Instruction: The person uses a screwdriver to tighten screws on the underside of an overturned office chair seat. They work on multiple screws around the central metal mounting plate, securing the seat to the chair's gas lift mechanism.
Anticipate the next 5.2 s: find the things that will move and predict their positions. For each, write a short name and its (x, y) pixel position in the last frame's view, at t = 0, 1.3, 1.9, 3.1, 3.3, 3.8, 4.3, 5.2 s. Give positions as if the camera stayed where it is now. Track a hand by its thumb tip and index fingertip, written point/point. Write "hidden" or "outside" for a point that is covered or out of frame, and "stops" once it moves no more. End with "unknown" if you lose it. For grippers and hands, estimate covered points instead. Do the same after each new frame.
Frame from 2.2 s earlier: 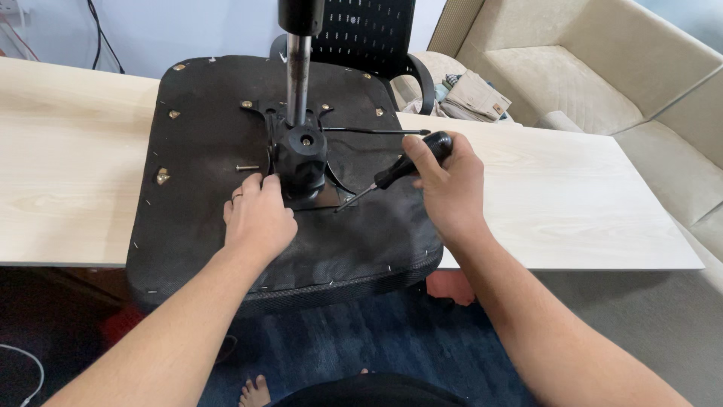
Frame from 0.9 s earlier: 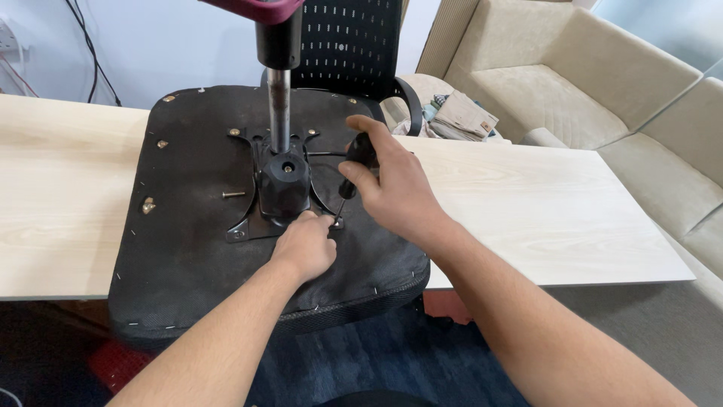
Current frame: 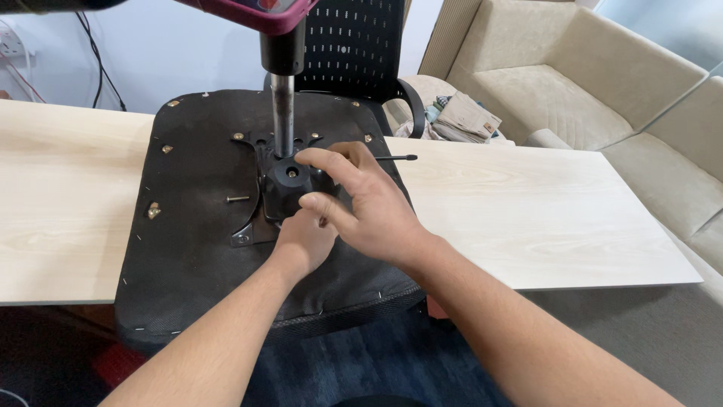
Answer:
left hand: (334, 219)/(330, 223) (345, 191)/(341, 191) (345, 192)/(341, 182) (352, 189)/(344, 189) (349, 191)/(343, 189) (352, 187)/(347, 183) (348, 193)/(342, 189) (347, 187)/(341, 184)
right hand: (309, 201)/(301, 158) (338, 159)/(321, 132) (334, 160)/(326, 137) (340, 160)/(324, 136) (343, 157)/(326, 134) (339, 153)/(334, 123) (334, 161)/(327, 133) (338, 155)/(335, 125)

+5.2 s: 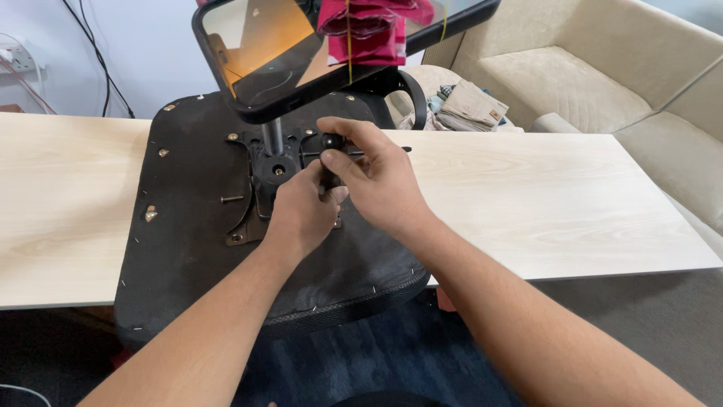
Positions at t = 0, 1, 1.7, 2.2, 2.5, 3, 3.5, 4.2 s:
black-handled screwdriver: (330, 167) (335, 174) (337, 169) (341, 172) (341, 170) (341, 173) (338, 173) (341, 152)
left hand: (342, 187)/(337, 184) (351, 192)/(337, 183) (349, 187)/(340, 176) (354, 191)/(337, 180) (355, 195)/(340, 188) (355, 200)/(337, 185) (353, 195)/(335, 185) (354, 173)/(342, 167)
right hand: (328, 157)/(324, 127) (330, 154)/(329, 132) (337, 152)/(336, 130) (336, 159)/(335, 133) (342, 153)/(333, 127) (330, 165)/(329, 138) (330, 162)/(327, 136) (340, 141)/(331, 104)

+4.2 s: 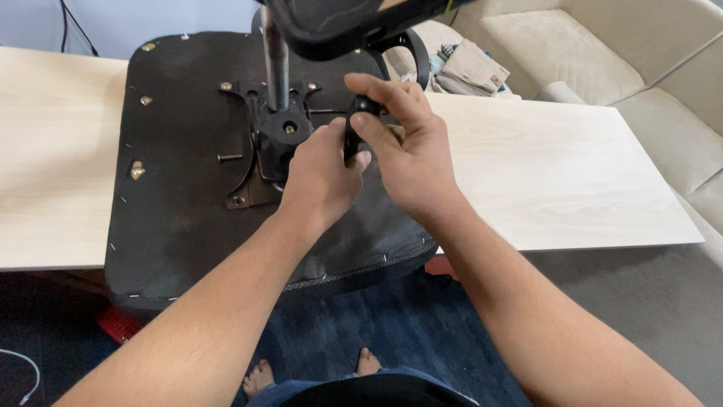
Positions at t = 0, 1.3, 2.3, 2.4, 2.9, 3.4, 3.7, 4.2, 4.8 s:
black-handled screwdriver: (355, 133) (352, 169) (355, 165) (357, 167) (363, 166) (364, 159) (363, 166) stops
left hand: (366, 156)/(353, 149) (367, 184)/(353, 174) (370, 187)/(348, 174) (375, 194)/(347, 183) (375, 185)/(360, 169) (373, 189)/(355, 180) (373, 190)/(361, 170) (376, 181)/(359, 173) (377, 194)/(349, 181)
right hand: (356, 122)/(348, 81) (360, 156)/(350, 128) (358, 153)/(355, 124) (357, 151)/(351, 128) (370, 149)/(358, 126) (374, 146)/(364, 118) (369, 150)/(358, 124) (374, 147)/(363, 117) (366, 154)/(359, 126)

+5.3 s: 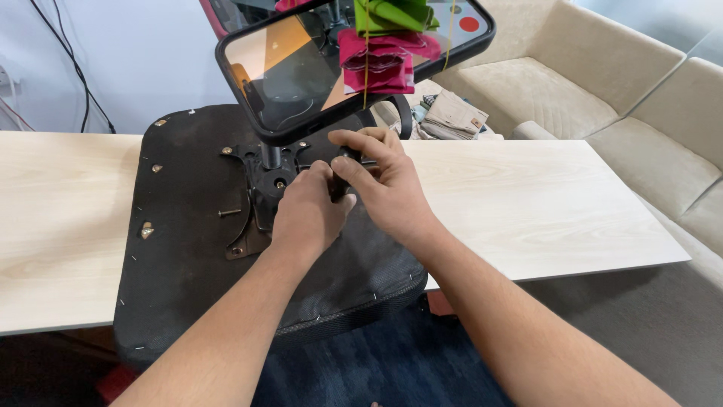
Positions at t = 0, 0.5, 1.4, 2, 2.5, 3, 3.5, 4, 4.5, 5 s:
left hand: (352, 200)/(331, 191) (359, 200)/(336, 191) (350, 192)/(336, 181) (349, 195)/(332, 182) (356, 199)/(335, 182) (357, 195)/(332, 184) (352, 199)/(334, 179) (357, 198)/(337, 181) (365, 195)/(349, 160) (361, 195)/(349, 168)
right hand: (339, 163)/(331, 139) (342, 160)/(334, 142) (342, 151)/(331, 131) (342, 153)/(335, 136) (342, 150)/(335, 149) (347, 154)/(344, 147) (334, 157)/(330, 150) (347, 151)/(342, 143) stops

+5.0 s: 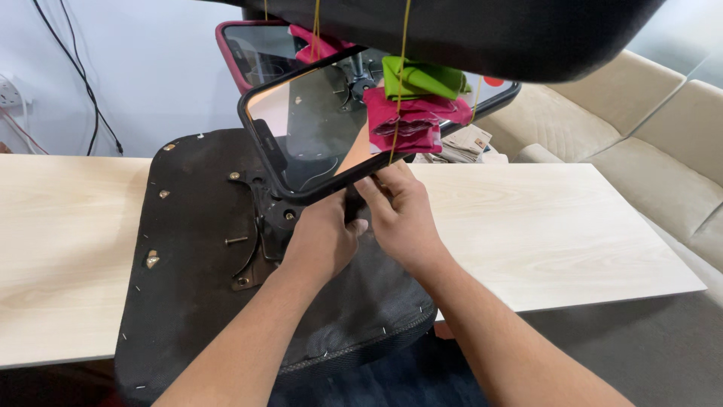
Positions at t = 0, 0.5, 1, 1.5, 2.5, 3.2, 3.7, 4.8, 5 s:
left hand: (367, 221)/(356, 194) (368, 222)/(356, 207) (368, 219)/(356, 200) (362, 223)/(352, 205) (363, 228)/(344, 212) (361, 226)/(342, 208) (361, 226)/(349, 210) (362, 224)/(350, 209) (361, 232)/(341, 221)
right hand: (359, 178)/(354, 174) (366, 177)/(359, 167) (367, 179)/(362, 171) (363, 183)/(356, 172) (361, 181)/(357, 165) (360, 182)/(357, 160) (359, 185)/(352, 159) (356, 200)/(355, 168) (346, 204)/(348, 175)

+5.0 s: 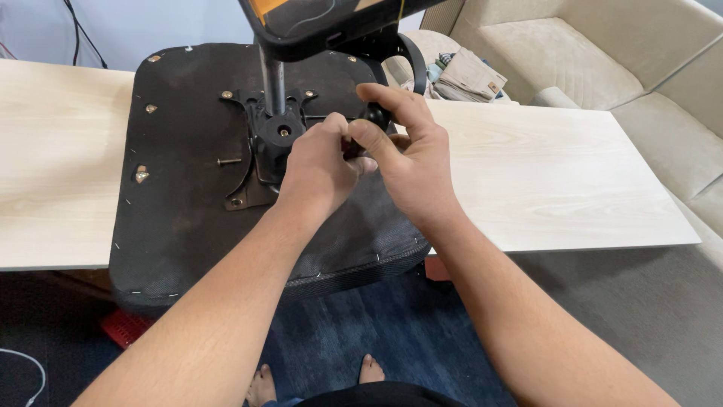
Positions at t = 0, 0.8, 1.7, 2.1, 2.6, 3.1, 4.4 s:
left hand: (368, 165)/(347, 151) (363, 156)/(355, 132) (369, 165)/(351, 146) (363, 168)/(348, 147) (362, 165)/(348, 149) (369, 168)/(350, 152) (375, 161)/(358, 141)
right hand: (355, 126)/(360, 91) (367, 120)/(362, 81) (370, 113)/(364, 88) (367, 121)/(365, 89) (366, 124)/(366, 90) (365, 127)/(366, 94) (379, 114)/(374, 76)

